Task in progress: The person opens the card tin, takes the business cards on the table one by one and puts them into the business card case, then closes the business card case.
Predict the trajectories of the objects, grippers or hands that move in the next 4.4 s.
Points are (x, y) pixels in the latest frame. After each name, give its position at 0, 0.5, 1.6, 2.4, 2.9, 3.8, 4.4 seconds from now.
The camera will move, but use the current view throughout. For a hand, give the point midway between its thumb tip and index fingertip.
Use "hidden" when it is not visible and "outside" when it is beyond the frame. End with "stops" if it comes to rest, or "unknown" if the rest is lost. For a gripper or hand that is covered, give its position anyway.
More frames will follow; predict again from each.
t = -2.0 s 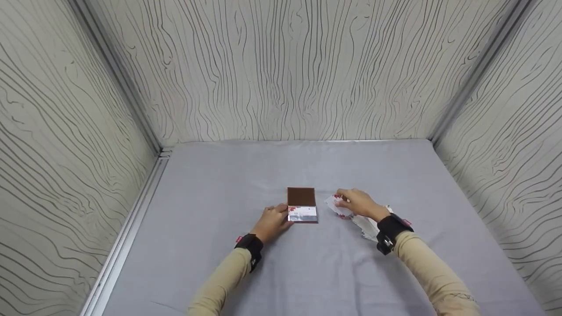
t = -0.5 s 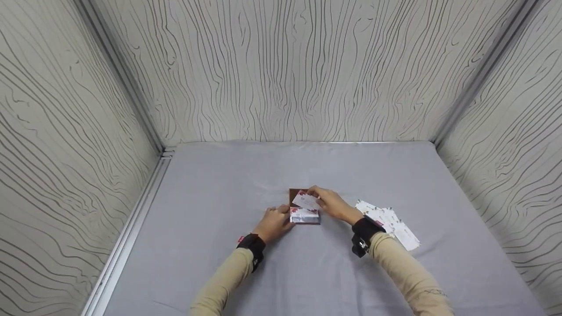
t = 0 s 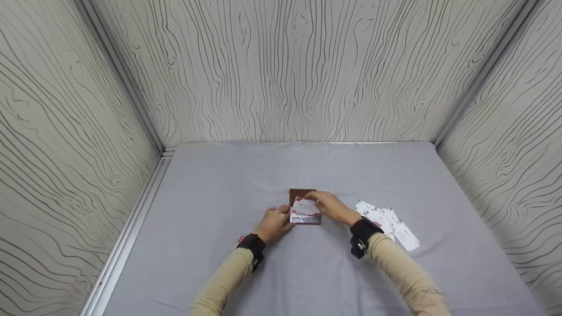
right hand: (317, 209) (315, 213) (312, 221) (312, 222) (313, 222) (347, 220) (374, 223)

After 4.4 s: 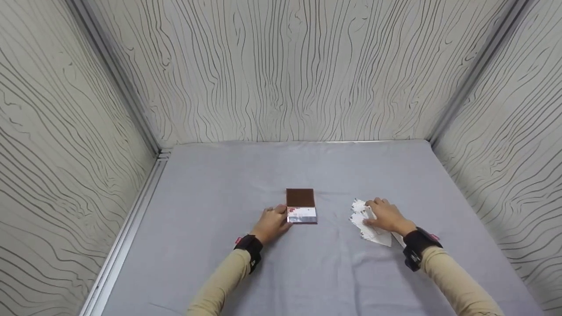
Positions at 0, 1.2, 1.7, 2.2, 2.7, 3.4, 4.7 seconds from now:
white business card with green pattern: (363, 207) (366, 209) (366, 210) (364, 212) (353, 208) (337, 204) (305, 202)
right hand: (371, 221) (381, 227) (379, 223) (377, 215) (364, 208) (349, 205) (318, 204)

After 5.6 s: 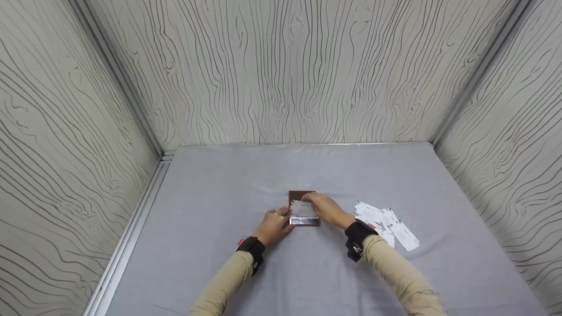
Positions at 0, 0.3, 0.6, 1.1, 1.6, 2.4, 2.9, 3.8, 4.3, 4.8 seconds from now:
right hand: (314, 210) (313, 213) (313, 213) (313, 216) (311, 220) (338, 218) (362, 218) (379, 222) (377, 218) (378, 213)

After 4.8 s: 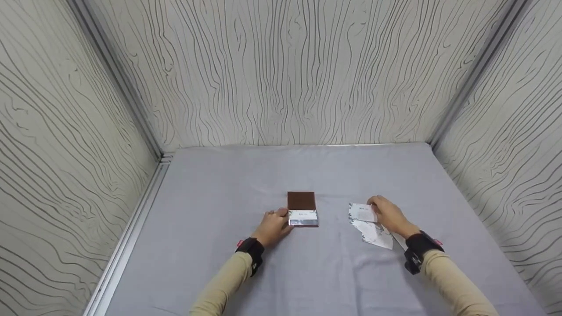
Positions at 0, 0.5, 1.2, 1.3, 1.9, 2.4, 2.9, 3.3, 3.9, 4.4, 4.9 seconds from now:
white business card with green pattern: (362, 212) (361, 211) (348, 207) (345, 207) (330, 203) (314, 203) (304, 207) (303, 209) (302, 212) stops
right hand: (377, 213) (375, 212) (363, 208) (361, 207) (346, 205) (330, 206) (320, 209) (318, 211) (317, 215) (318, 218) (336, 215)

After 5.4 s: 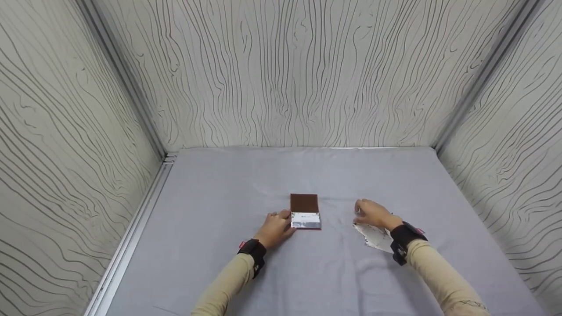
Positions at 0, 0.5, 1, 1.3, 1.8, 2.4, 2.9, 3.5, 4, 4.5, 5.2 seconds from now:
white business card with green pattern: (369, 230) (368, 228) (366, 227) (364, 223) (364, 216) (350, 207) (336, 206) (321, 204) (312, 205) (306, 207) (305, 211)
right hand: (362, 224) (371, 233) (371, 235) (369, 229) (370, 220) (359, 209) (346, 210) (332, 207) (324, 208) (318, 209) (316, 212)

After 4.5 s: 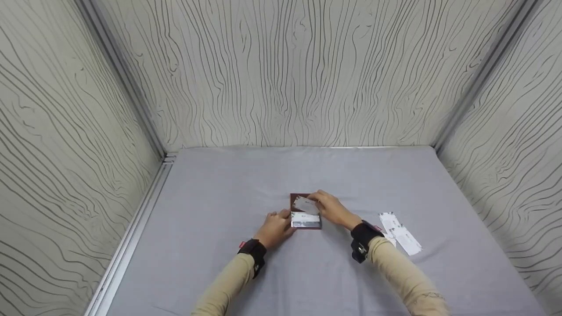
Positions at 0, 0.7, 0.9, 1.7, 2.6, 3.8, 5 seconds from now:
white business card with green pattern: (306, 206) (305, 211) (304, 212) (303, 214) stops
right hand: (318, 208) (316, 212) (315, 213) (315, 217) (314, 221) (314, 223) (347, 222)

